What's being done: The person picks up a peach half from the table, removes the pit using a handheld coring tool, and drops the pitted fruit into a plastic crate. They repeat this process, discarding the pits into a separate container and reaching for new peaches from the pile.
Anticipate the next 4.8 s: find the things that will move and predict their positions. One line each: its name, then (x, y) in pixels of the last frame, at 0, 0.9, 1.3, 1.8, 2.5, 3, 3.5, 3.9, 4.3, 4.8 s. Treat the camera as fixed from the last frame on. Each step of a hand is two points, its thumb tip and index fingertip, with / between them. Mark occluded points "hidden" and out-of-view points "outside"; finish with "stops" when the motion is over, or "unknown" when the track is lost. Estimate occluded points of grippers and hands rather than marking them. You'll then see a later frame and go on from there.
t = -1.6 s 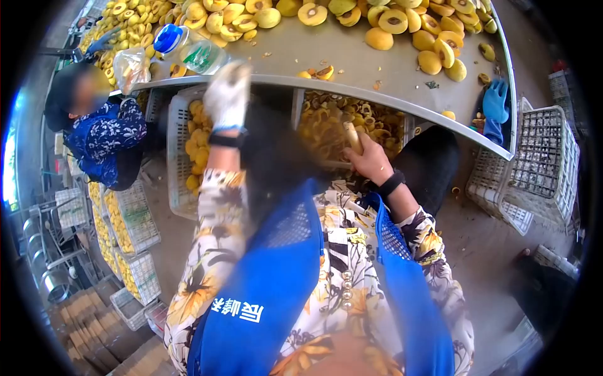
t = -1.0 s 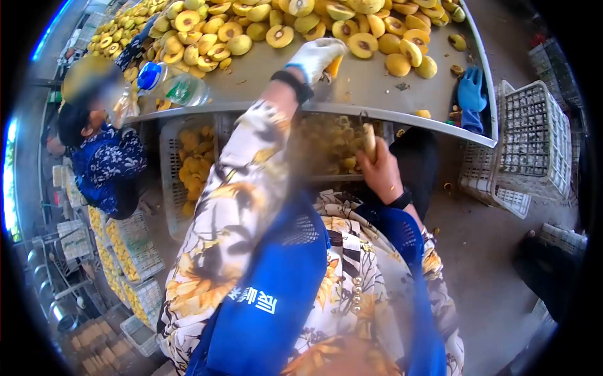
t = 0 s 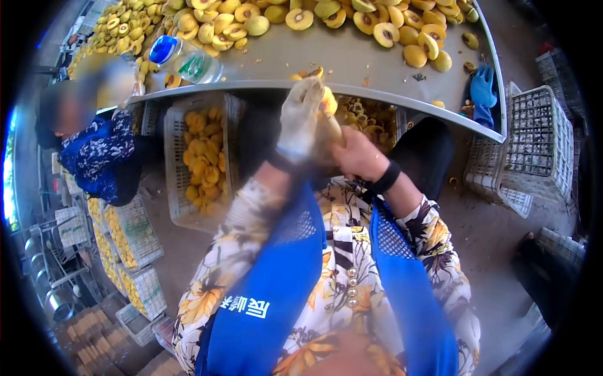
wooden-handled coring tool: (333, 126) (344, 132) (387, 138) (364, 83) (349, 102) (341, 116) (330, 130) (330, 125) (334, 128) (324, 132)
yellow peach half: (300, 19) (300, 19) (311, 48) (329, 100) (328, 124) (310, 108) (323, 109) (326, 104) (331, 106) (325, 107)
left hand: (315, 84)/(329, 88) (251, 39)/(235, 36) (315, 25)/(311, 20) (329, 101)/(324, 75) (314, 103)/(334, 102) (290, 91)/(301, 88) (306, 96)/(318, 93) (310, 89)/(321, 88) (323, 92)/(329, 90) (312, 90)/(317, 90)
right hand: (330, 144)/(331, 141) (342, 146)/(348, 146) (379, 149)/(382, 146) (343, 93)/(344, 85) (339, 119)/(342, 109) (329, 129)/(341, 125) (325, 148)/(334, 143) (323, 144)/(332, 137) (328, 146)/(336, 139) (318, 152)/(318, 149)

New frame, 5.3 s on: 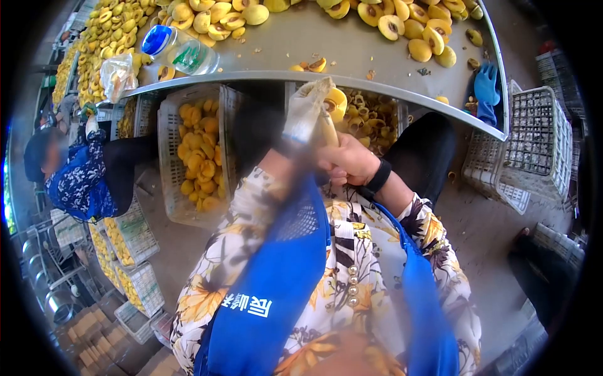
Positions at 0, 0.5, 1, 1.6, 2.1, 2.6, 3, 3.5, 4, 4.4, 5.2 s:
wooden-handled coring tool: (328, 129) (337, 136) (377, 127) (361, 104) (353, 107) (342, 119) (344, 121) (340, 127) (376, 122) (390, 69) (356, 116)
yellow peach half: (392, 26) (392, 26) (401, 7) (338, 80) (353, 88) (345, 92) (350, 97) hidden hidden hidden hidden
yellow peach half: hidden hidden hidden (339, 7) (339, 7) (339, 7) (339, 7) (339, 7) (346, 7) (368, 67) (346, 92)
left hand: (327, 81)/(331, 84) (210, 91)/(195, 93) (407, 25)/(398, 17) (325, 63)/(335, 65) (332, 72)/(345, 69) (334, 74)/(339, 74) (337, 67)/(348, 77) (219, 79)/(208, 79) (352, 12)/(344, 2) (373, 87)/(370, 65) (339, 86)/(339, 72)
right hand: (322, 155)/(319, 153) (333, 153)/(340, 148) (369, 139)/(376, 141) (352, 115)/(366, 116) (347, 129)/(357, 126) (334, 135)/(334, 132) (334, 143)/(335, 141) (332, 142)/(338, 142) (367, 133)/(369, 133) (378, 71)/(370, 70) (349, 131)/(357, 128)

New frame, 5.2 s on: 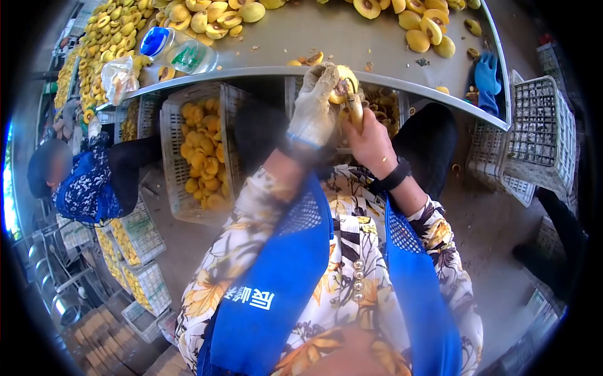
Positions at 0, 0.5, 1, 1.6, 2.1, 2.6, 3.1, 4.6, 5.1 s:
wooden-handled coring tool: (355, 108) (342, 119) (337, 123) (343, 120) (348, 107) (350, 100) (350, 122) (366, 112) hidden
yellow peach half: (343, 84) (344, 93) (337, 98) (305, 80) (310, 118) (315, 102) (306, 111) (220, 134) hidden
left hand: (336, 79)/(335, 65) (333, 67)/(344, 77) (316, 58)/(345, 86) (272, 61)/(312, 65) (296, 70)/(320, 81) (317, 106)/(309, 85) (306, 105)/(312, 94) (217, 131)/(210, 124) (269, 259)/(265, 261)
right hand: (348, 123)/(357, 121) (340, 137)/(347, 129) (332, 147)/(329, 142) (341, 147)/(333, 142) (332, 125)/(342, 109) (337, 110)/(344, 104) (356, 135)/(354, 119) (379, 118)/(374, 110) (362, 149)/(356, 134)

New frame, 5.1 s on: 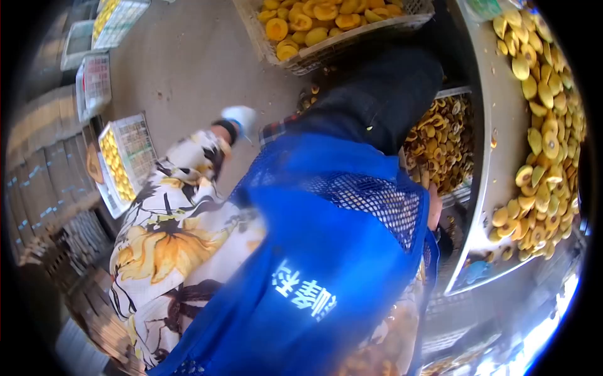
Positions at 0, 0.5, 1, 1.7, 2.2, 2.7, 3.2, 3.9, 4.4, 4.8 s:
wooden-handled coring tool: hidden hidden hidden hidden hidden (479, 223) (493, 249) (492, 236) (491, 248) (491, 258)
heap of yellow peach halves: (548, 141) (548, 141) (548, 141) (548, 141) (548, 141) (548, 141) (548, 141) hidden (567, 112) (559, 132)
left hand: (253, 128)/(247, 124) (220, 123)/(217, 119) (241, 101)/(239, 101) (243, 142)/(239, 139) (257, 119)/(251, 130) (448, 47)/(448, 28) unknown
right hand: (419, 192)/(429, 181) (426, 195)/(431, 191) (422, 193)/(428, 190) (415, 194)/(423, 193) (415, 190)/(423, 190) (469, 219)/(480, 223) (489, 244)/(494, 246) (486, 233)/(491, 235) (485, 237)/(489, 234) (502, 239)/(511, 242)

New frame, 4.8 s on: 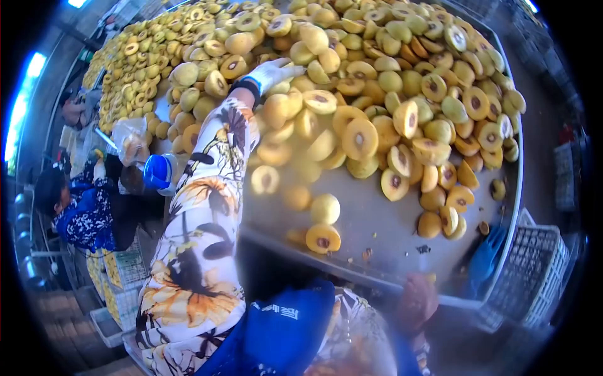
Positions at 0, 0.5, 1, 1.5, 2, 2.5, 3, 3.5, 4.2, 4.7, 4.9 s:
wooden-handled coring tool: (417, 306) (414, 329) hidden hidden hidden hidden hidden (397, 338) (322, 322) (323, 316) (315, 320)
yellow peach half: hidden hidden hidden hidden hidden hidden hidden (336, 363) (295, 318) (313, 319) (314, 313)
heap of yellow peach halves: (344, 94) (370, 166) (426, 159) (415, 188) (431, 193) (440, 193) (443, 205) (345, 247) stops
left hand: (302, 70)/(291, 59) (371, 147)/(353, 130) (477, 105)/(466, 78) (475, 173)/(464, 153) (519, 161)/(521, 146) (502, 162)/(494, 147) (496, 255)/(523, 211) (340, 361)/(349, 366) (276, 314)/(300, 301) (299, 314)/(314, 303) (304, 307)/(314, 296)
right hand: (408, 282)/(414, 278) (411, 313)/(416, 312) (467, 356)/(469, 355) (380, 373)/(381, 374) (369, 360)/(370, 361) (383, 350)/(386, 351) (406, 355)/(412, 357) (383, 344)/(382, 328) (311, 328)/(327, 322) (313, 323)/(324, 321) (305, 328)/(316, 325)

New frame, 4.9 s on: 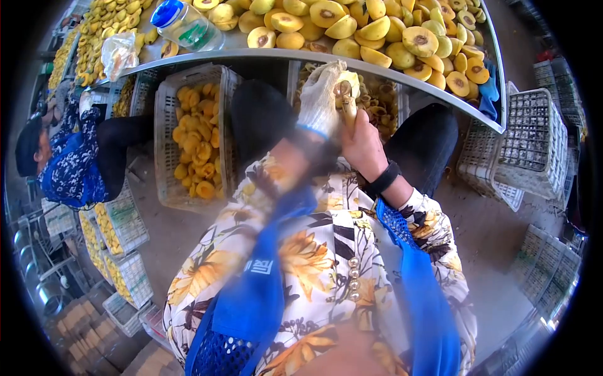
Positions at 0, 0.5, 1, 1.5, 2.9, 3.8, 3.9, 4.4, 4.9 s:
wooden-handled coring tool: (350, 111) (346, 119) (341, 121) (345, 115) (337, 96) (335, 99) (336, 97) (333, 100) (339, 99)
yellow peach half: (347, 86) (348, 94) (349, 94) (221, 106) hidden hidden hidden hidden hidden
yellow peach half: (261, 39) (261, 39) (261, 39) (261, 39) (316, 70) (327, 81) (332, 77) (324, 81) (340, 79)
left hand: (335, 70)/(341, 65) (343, 70)/(351, 76) (347, 71)/(351, 74) (211, 93)/(215, 92) (284, 49)/(312, 50) (313, 48)/(333, 65) (317, 57)/(328, 59) (317, 53)/(329, 64) (327, 57)/(337, 61)
right hand: (340, 126)/(352, 123) (336, 134)/(340, 133) (332, 138)/(332, 136) (342, 125)/(349, 126) (326, 104)/(337, 103) (330, 114)/(340, 111) (329, 109)/(340, 109) (332, 120)/(340, 109) (333, 116)/(344, 108)

